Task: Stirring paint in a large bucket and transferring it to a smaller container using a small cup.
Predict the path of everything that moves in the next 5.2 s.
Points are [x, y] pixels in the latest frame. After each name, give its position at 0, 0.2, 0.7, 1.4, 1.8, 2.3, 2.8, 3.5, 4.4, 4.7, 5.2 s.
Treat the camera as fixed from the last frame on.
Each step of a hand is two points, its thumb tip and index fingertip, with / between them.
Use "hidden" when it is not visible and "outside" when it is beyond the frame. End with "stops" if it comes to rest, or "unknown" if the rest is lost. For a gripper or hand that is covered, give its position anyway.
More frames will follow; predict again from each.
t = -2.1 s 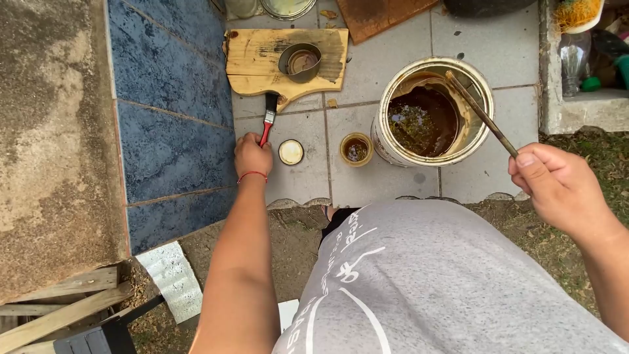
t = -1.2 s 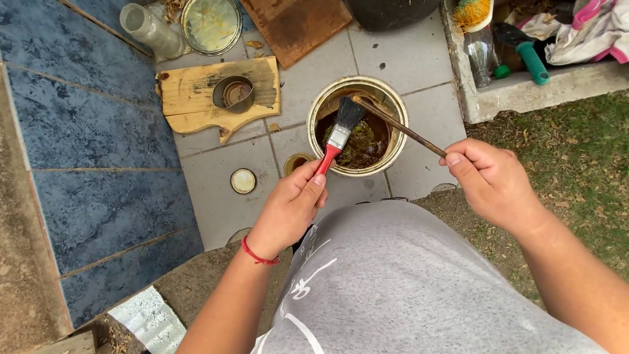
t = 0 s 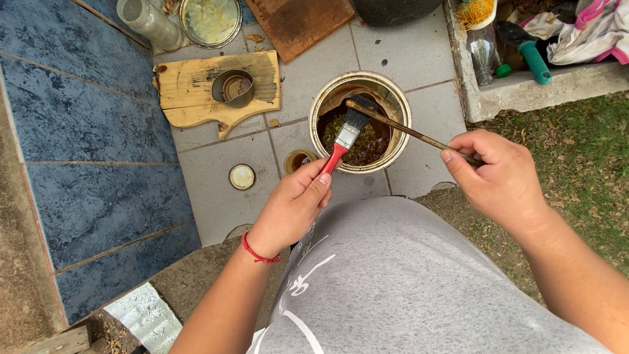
red-handled paintbrush: [342, 146] [340, 142] [345, 143] [345, 145] [347, 144] [349, 142] [350, 140] [360, 140] [365, 122] [366, 115] [340, 115]
wooden stirring stick: [411, 132] [416, 131] [416, 131] [429, 122] [426, 121] [424, 120] [418, 125] [403, 123] [477, 131] [430, 126] [437, 125]
left hand: [329, 174]/[346, 163] [327, 173]/[345, 162] [331, 173]/[348, 174] [332, 176]/[349, 162] [331, 173]/[351, 160] [335, 174]/[353, 157] [337, 171]/[356, 157] [344, 171]/[363, 158] unknown
right hand: [447, 154]/[450, 153] [451, 155]/[460, 152] [453, 155]/[458, 152] [471, 141]/[462, 138] [459, 139]/[460, 130] [461, 141]/[458, 132] [452, 145]/[453, 134] [435, 154]/[431, 165] [490, 156]/[477, 165] [460, 147]/[441, 163] [465, 139]/[446, 156]

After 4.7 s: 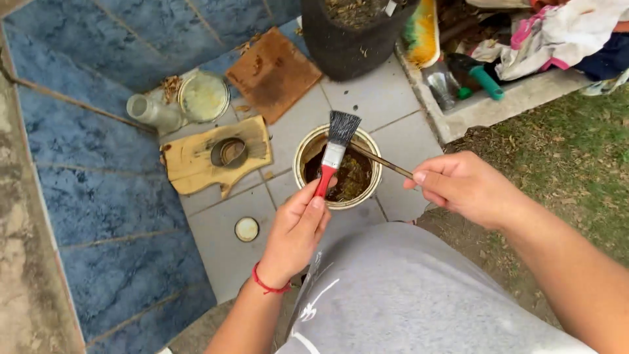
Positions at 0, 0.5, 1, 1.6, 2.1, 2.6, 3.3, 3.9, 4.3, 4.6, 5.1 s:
red-handled paintbrush: [329, 167] [309, 170] [337, 182] [317, 179] [300, 164] [320, 178] [327, 183] [325, 183] [327, 182] [289, 180] [195, 210]
wooden stirring stick: [388, 164] [389, 164] [359, 155] [375, 157] [377, 161] [355, 149] [397, 163] [386, 174] [400, 172] [441, 160] [447, 141]
left hand: [321, 199]/[337, 180] [299, 201]/[315, 183] [322, 213]/[339, 195] [306, 212]/[320, 190] [296, 195]/[306, 174] [313, 208]/[327, 189] [315, 214]/[333, 194] [314, 215]/[332, 193] [315, 214]/[334, 194] [277, 216]/[295, 192] [200, 228]/[200, 222]
right hand: [416, 178]/[406, 193] [415, 172]/[404, 188] [405, 170]/[390, 184] [399, 170]/[390, 183] [406, 172]/[398, 185] [399, 173]/[390, 181] [444, 175]/[438, 171] [428, 193]/[422, 196] [437, 186]/[431, 204] [463, 174]/[457, 184] [476, 168]/[467, 174]

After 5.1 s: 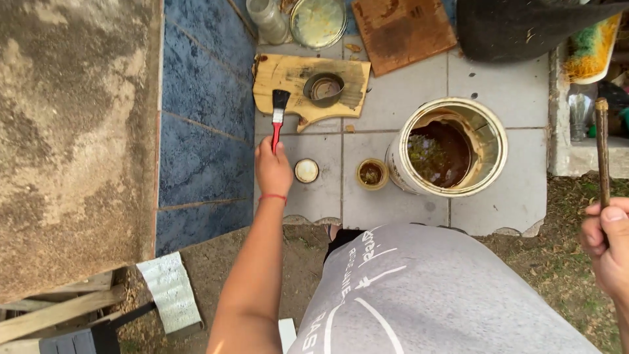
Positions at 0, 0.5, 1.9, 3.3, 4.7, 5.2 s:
red-handled paintbrush: [277, 123] [299, 88] [277, 103] stops
wooden stirring stick: [603, 167] [581, 179] [304, 104] stops
small metal tin cup: [323, 88] [323, 88] [323, 88] [379, 64] outside outside
left hand: [278, 142]/[277, 137] [301, 110]/[296, 103] [284, 211]/[274, 191] [372, 180]/[340, 137] outside outside
right hand: [610, 210]/[591, 211] [591, 223]/[577, 223] [299, 121]/[310, 126] [362, 51]/[383, 38] outside outside

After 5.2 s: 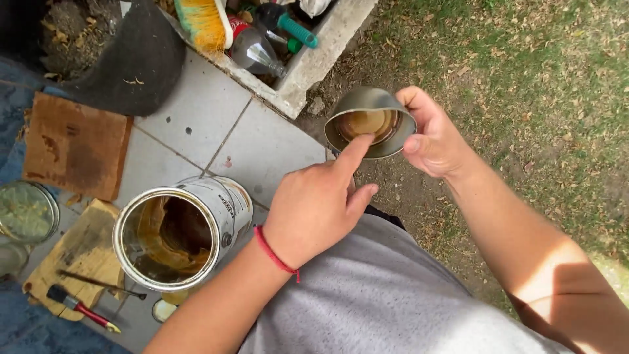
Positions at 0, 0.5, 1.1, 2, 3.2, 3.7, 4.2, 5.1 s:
small metal tin cup: [370, 122] [391, 123] [410, 100] [454, 41] [249, 245] [309, 160] [182, 212] [184, 219]
small stained glass jar: [175, 298] [175, 298] [175, 298] [175, 298] [175, 298] [175, 298] [180, 294] outside
left hand: [371, 192]/[368, 138] [406, 179]/[411, 136] [379, 151]/[381, 113] [234, 292]/[238, 283] outside/[142, 339] [204, 311]/[179, 299] [204, 282]/[173, 282] [213, 335]/[164, 343]
right hand: [405, 144]/[395, 109] [428, 155]/[428, 113] [436, 132]/[452, 91] [473, 62]/[471, 53] [212, 276]/[206, 252] [318, 184]/[299, 160] [200, 249]/[158, 205] [181, 217]/[186, 210]

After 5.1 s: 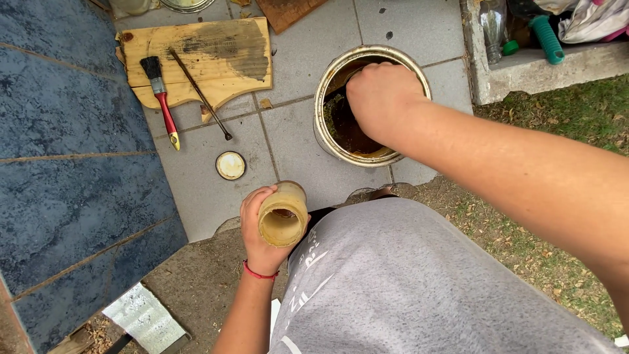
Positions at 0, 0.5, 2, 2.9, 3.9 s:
small metal tin cup: [371, 105] [344, 108] [379, 111] [428, 63] [465, 48]
small stained glass jar: [283, 215] [278, 220] [280, 221] [313, 127] [326, 118]
left hand: [311, 221]/[272, 194] [301, 220]/[262, 201] [317, 232]/[274, 201] [336, 176]/[287, 125] [343, 170]/[304, 117]
right hand: [371, 101]/[368, 99] [359, 108]/[364, 121] [449, 93]/[427, 95] [472, 40]/[454, 46] [528, 17]/outside

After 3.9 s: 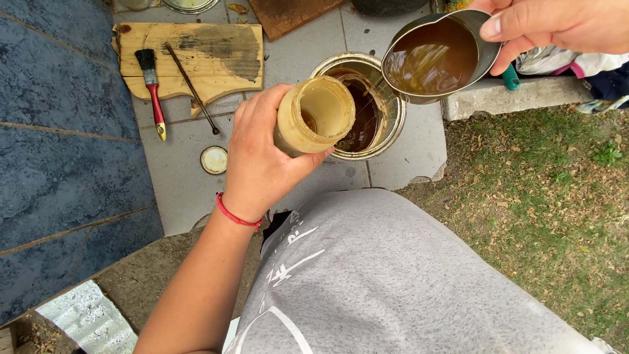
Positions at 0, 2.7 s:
small stained glass jar: [314, 117] [371, 111]
left hand: [332, 148]/[300, 95] [380, 151]/[358, 86]

